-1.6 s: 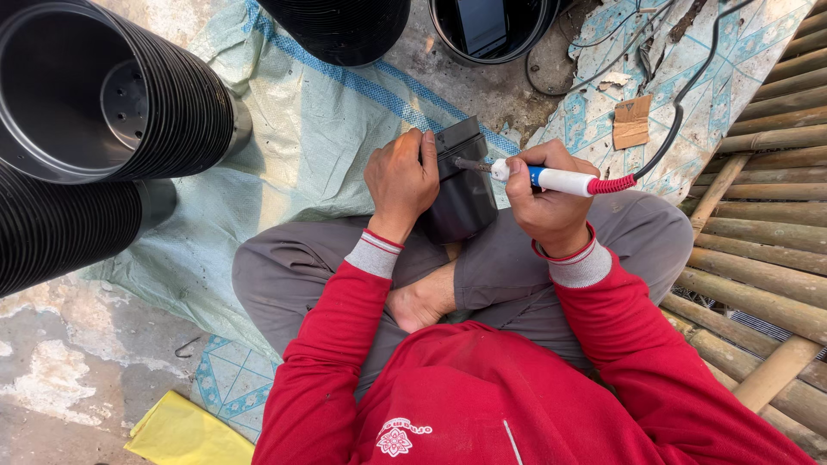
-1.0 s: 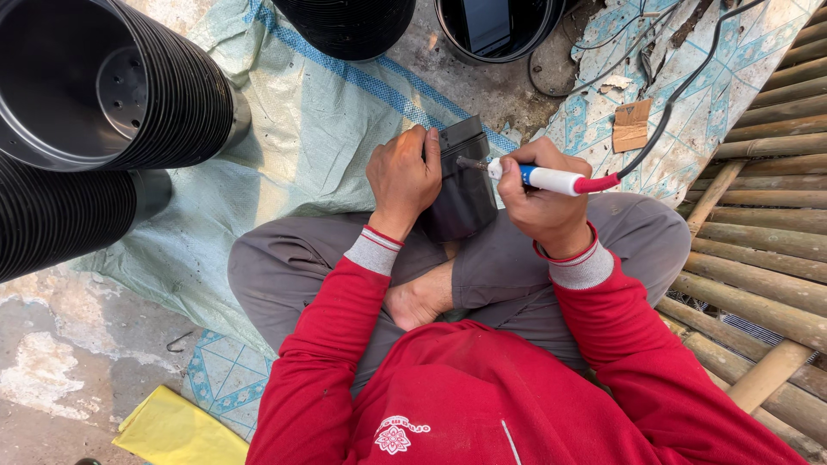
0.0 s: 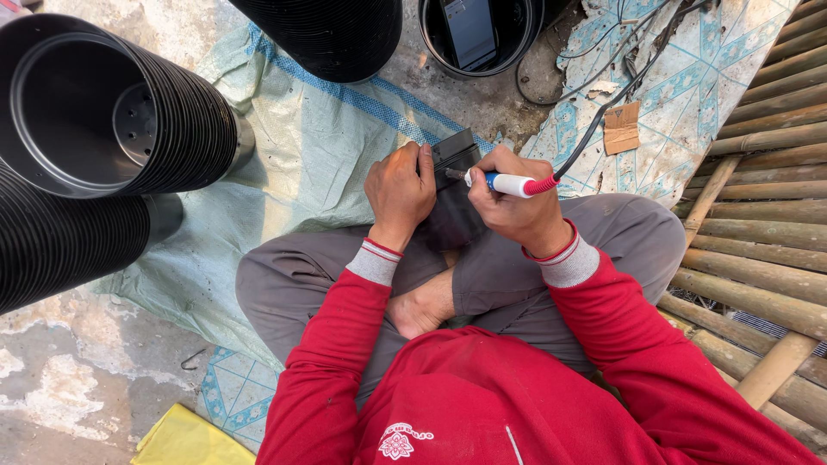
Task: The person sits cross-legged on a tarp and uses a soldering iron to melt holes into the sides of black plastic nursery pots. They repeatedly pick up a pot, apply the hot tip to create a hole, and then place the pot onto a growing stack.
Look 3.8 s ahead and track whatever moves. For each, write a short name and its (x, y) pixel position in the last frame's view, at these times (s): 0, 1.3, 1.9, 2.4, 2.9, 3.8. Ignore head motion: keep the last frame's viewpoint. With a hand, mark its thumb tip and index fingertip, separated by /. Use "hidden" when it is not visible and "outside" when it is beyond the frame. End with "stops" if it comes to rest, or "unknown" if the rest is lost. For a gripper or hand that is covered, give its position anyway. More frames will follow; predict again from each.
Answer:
white and blue soldering iron: (501, 182) (547, 128) (561, 158) (527, 179) (522, 180) (501, 166)
dark gray plastic pot with rim holes: (446, 152) (468, 175) (440, 157) (437, 149) stops
black plastic nursery pot: (452, 207) (469, 235) (450, 208) (447, 202) (444, 201) (449, 206)
left hand: (428, 145)/(419, 162) (444, 195)/(450, 176) (411, 145)/(410, 167) (413, 138)/(411, 164) stops
right hand: (471, 170)/(486, 173) (536, 114)/(529, 113) (537, 144)/(539, 143) (504, 163)/(507, 167) (497, 165)/(500, 168) (472, 159)/(484, 163)

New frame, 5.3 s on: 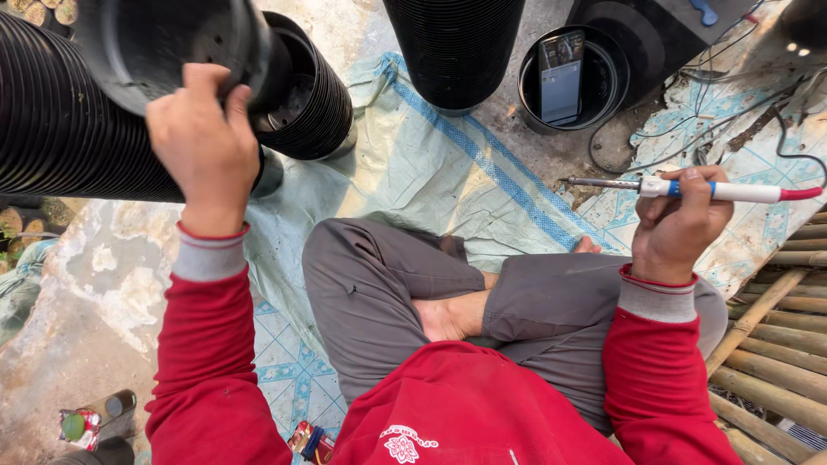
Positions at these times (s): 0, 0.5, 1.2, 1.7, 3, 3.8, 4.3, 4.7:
white and blue soldering iron: (685, 189) (674, 184) (682, 183) (675, 184) (673, 184) (654, 188) (679, 182) (671, 262)
dark gray plastic pot with rim holes: (178, 45) outside outside outside outside outside outside (485, 235)
black plastic nursery pot: hidden outside hidden hidden hidden outside (511, 139) (546, 261)
left hand: (239, 96)/(224, 85) (290, 34)/(274, 61) outside outside outside outside outside (489, 305)/(465, 241)
right hand: (695, 170)/(679, 187) (678, 165)/(667, 178) (683, 165)/(671, 178) (677, 166)/(665, 179) (673, 167)/(662, 178) (657, 171)/(646, 183) (688, 164)/(669, 172) (688, 285)/(683, 237)

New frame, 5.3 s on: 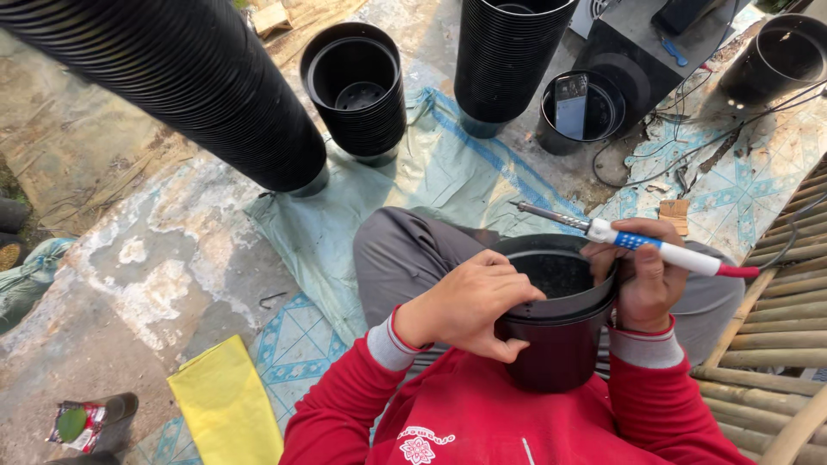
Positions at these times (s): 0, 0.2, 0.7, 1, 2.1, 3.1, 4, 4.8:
white and blue soldering iron: (633, 242) (638, 260) (638, 236) (614, 201) (651, 147) (622, 158) (593, 171) (581, 164)
dark gray plastic pot with rim holes: (549, 278) (540, 300) (530, 298) (547, 260) (534, 161) (530, 170) stops
black plastic nursery pot: (553, 342) (536, 372) (532, 376) (551, 330) (532, 193) (529, 201) stops
left hand: (523, 343)/(538, 302) (507, 370)/(521, 315) (506, 370)/(489, 299) (544, 314)/(527, 253) (518, 151)/(508, 166) (520, 160)/(508, 175) stops
right hand: (651, 246)/(625, 225) (661, 256)/(632, 247) (662, 229)/(626, 227) (631, 190)/(603, 191) (639, 133)/(632, 141) (609, 146)/(607, 153) (580, 163)/(579, 165) (566, 156)/(568, 161)

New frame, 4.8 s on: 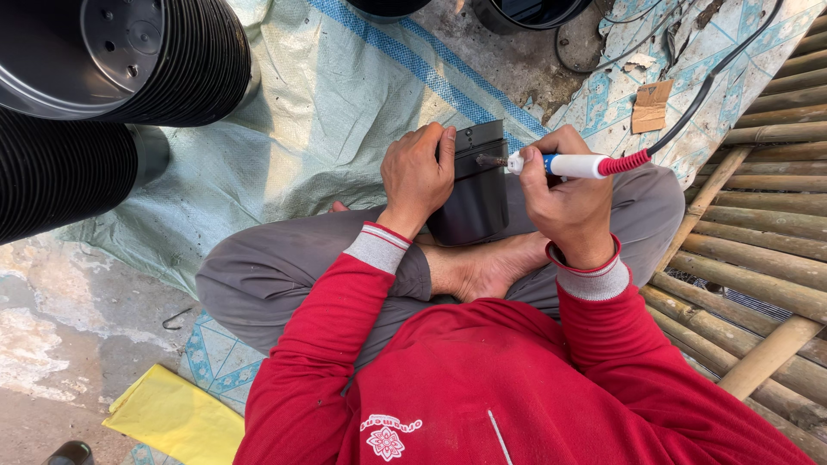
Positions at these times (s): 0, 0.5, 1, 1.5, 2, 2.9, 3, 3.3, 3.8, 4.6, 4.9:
white and blue soldering iron: (553, 164) (542, 170) (657, 135) (598, 138) (616, 141) (589, 187) (584, 188) (570, 187) (564, 186) (542, 188) (536, 188)
dark gray plastic pot with rim holes: (468, 139) (469, 141) (491, 153) (504, 172) (493, 152) (476, 142) stops
black plastic nursery pot: (468, 198) (468, 200) (482, 224) (493, 241) (487, 216) (475, 203) stops
left hand: (453, 129)/(440, 150) (455, 131)/(441, 152) (422, 131)/(423, 158) (448, 202)/(469, 148) (466, 154)/(446, 173) (459, 131)/(442, 154) stops
right hand: (528, 149)/(531, 157) (517, 156)/(526, 162) (674, 129)/(656, 117) (590, 126)/(583, 121) (597, 120)/(596, 117) (564, 164)/(566, 170) (560, 165)/(562, 171) (547, 164)/(552, 171) (543, 162)/(546, 170) (515, 167)/(524, 177) (511, 170)/(522, 177)

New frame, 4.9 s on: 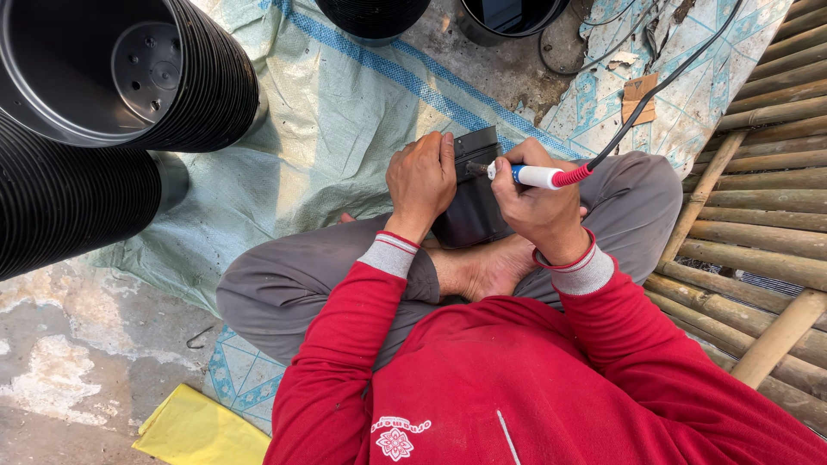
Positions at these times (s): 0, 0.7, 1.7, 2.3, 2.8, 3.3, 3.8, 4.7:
white and blue soldering iron: (522, 174) (637, 120) (584, 118) (565, 176) (553, 175) (546, 175) (535, 171) (642, 128)
dark gray plastic pot with rim holes: (468, 145) (490, 147) (488, 149) (468, 145) (467, 145) (465, 146) (467, 146) (483, 150)
black plastic nursery pot: (470, 203) (487, 217) (488, 213) (474, 202) (472, 201) (470, 203) (471, 204) (481, 211)
left hand: (450, 135)/(441, 159) (423, 132)/(429, 158) (459, 155)/(448, 173) (455, 135)/(444, 158) (453, 135)/(443, 156) (452, 136)/(443, 159) (453, 137)/(442, 160) (425, 135)/(421, 158)
right hand: (497, 160)/(508, 166) (644, 110)/(625, 105) (573, 106)/(572, 95) (545, 156)/(544, 162) (536, 158)/(536, 164) (525, 158)/(528, 165) (512, 154)/(518, 163) (655, 111)/(631, 113)

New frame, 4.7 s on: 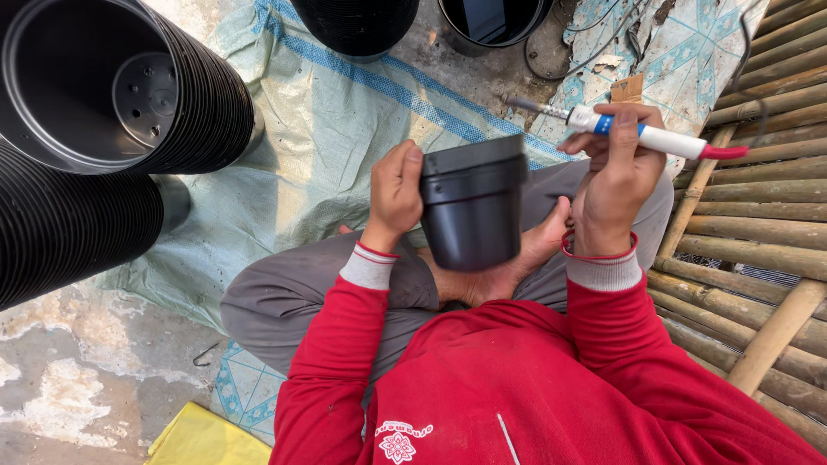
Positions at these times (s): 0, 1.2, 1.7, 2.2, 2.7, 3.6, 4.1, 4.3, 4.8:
white and blue soldering iron: (620, 129) (654, 96) (669, 115) (660, 119) (658, 119) (654, 115) stops
dark gray plastic pot with rim holes: (470, 158) (413, 178) outside outside outside outside outside outside outside
black plastic nursery pot: (473, 217) (458, 230) (18, 121) (112, 71) stops
left hand: (413, 146)/(412, 169) (405, 280)/(387, 241) (123, 188)/(122, 201) (65, 97)/outside outside outside outside outside outside
right hand: (631, 113)/(609, 115) (678, 83)/(648, 80) (692, 103)/(665, 96) (685, 102)/(658, 97) (678, 106)/(650, 101) (678, 104)/(646, 102) (670, 103)/(641, 103) (667, 103)/(638, 102) (672, 99)/(642, 98)

